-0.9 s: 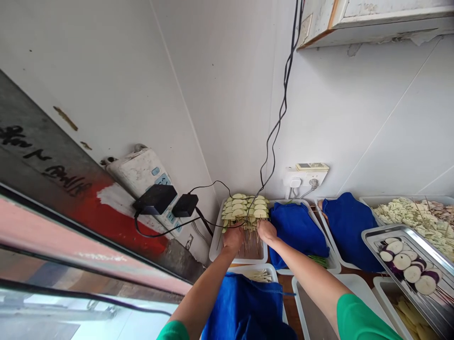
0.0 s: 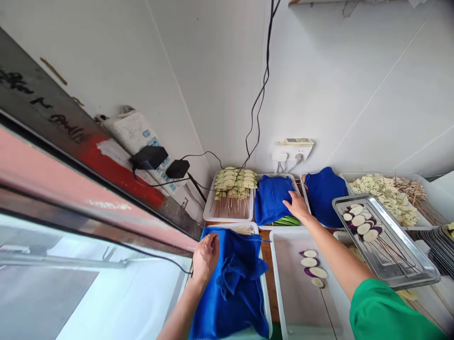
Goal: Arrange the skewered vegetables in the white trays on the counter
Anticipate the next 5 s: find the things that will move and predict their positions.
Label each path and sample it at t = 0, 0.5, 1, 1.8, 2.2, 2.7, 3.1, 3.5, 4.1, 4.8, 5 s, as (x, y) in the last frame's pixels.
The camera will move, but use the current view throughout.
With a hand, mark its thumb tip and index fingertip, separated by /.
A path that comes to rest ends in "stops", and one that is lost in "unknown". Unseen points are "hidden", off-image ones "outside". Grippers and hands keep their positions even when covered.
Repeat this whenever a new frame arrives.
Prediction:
small blue cloth: (239, 271) (240, 274) (243, 309) (320, 323) (279, 281) (272, 203) (242, 188) (234, 185) (237, 188) (234, 186) (234, 186)
left hand: (214, 237)/(217, 236) (234, 280)/(227, 266) (211, 291)/(208, 278) (267, 283)/(270, 276) (235, 256)/(240, 248) unknown
right hand: (284, 200)/(287, 192) (248, 271)/(244, 269) (255, 283)/(250, 286) (306, 283)/(318, 301) (312, 248)/(325, 253) (281, 173)/(284, 175) (253, 158)/(257, 161) (249, 158)/(251, 160) (254, 176)/(254, 177) (313, 246)/(309, 244) (318, 294)/(314, 292)

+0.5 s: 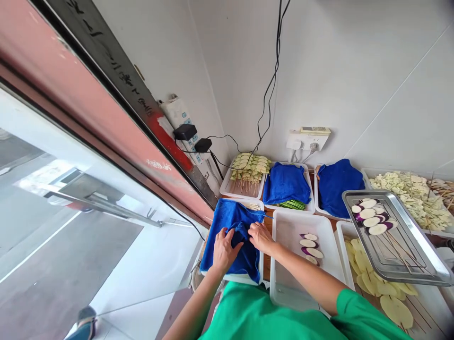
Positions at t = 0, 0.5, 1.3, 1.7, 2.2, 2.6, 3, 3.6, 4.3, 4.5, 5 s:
purple eggplant slice skewer: (310, 248) (310, 248) (310, 248) (310, 248) (310, 248) (310, 248) (310, 248) (310, 248) (310, 248) (310, 248) (327, 240)
small blue cloth: (243, 236) (238, 243) (287, 250) (266, 227) (274, 180) (254, 170) (248, 169) stops
left hand: (238, 241)/(234, 230) (217, 226)/(217, 223) (258, 233)/(261, 228) (238, 212)/(243, 208) unknown
right hand: (250, 237)/(247, 235) (251, 236)/(247, 238) (281, 223)/(288, 236) (294, 208)/(305, 213) (286, 155)/(290, 159) (267, 145)/(270, 148) (265, 145)/(267, 148) (268, 163)/(267, 165) (313, 230)/(310, 228) (311, 271)/(308, 269) (359, 297)/(352, 300)

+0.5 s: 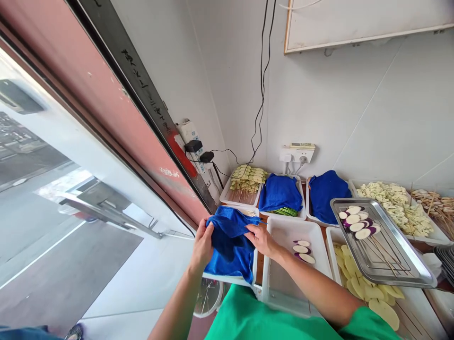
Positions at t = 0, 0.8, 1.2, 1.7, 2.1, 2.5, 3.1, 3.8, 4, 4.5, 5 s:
purple eggplant slice skewer: (304, 251) (304, 251) (304, 251) (304, 251) (304, 251) (304, 251) (304, 251) (304, 251) (304, 251) (317, 244) (352, 222)
small blue cloth: (231, 236) (268, 235) (254, 220) (265, 185) (250, 179) (246, 178) stops
left hand: (214, 221)/(215, 220) (249, 228)/(252, 224) (233, 211)/(237, 208) unknown
right hand: (244, 232)/(240, 235) (263, 213)/(269, 223) (277, 203)/(284, 207) (275, 164)/(279, 167) (262, 157)/(265, 159) (261, 158)/(263, 160) (264, 174)/(264, 175) (304, 234)/(301, 232) (303, 274)/(301, 272) (344, 294)/(338, 298) (385, 258)/(379, 256)

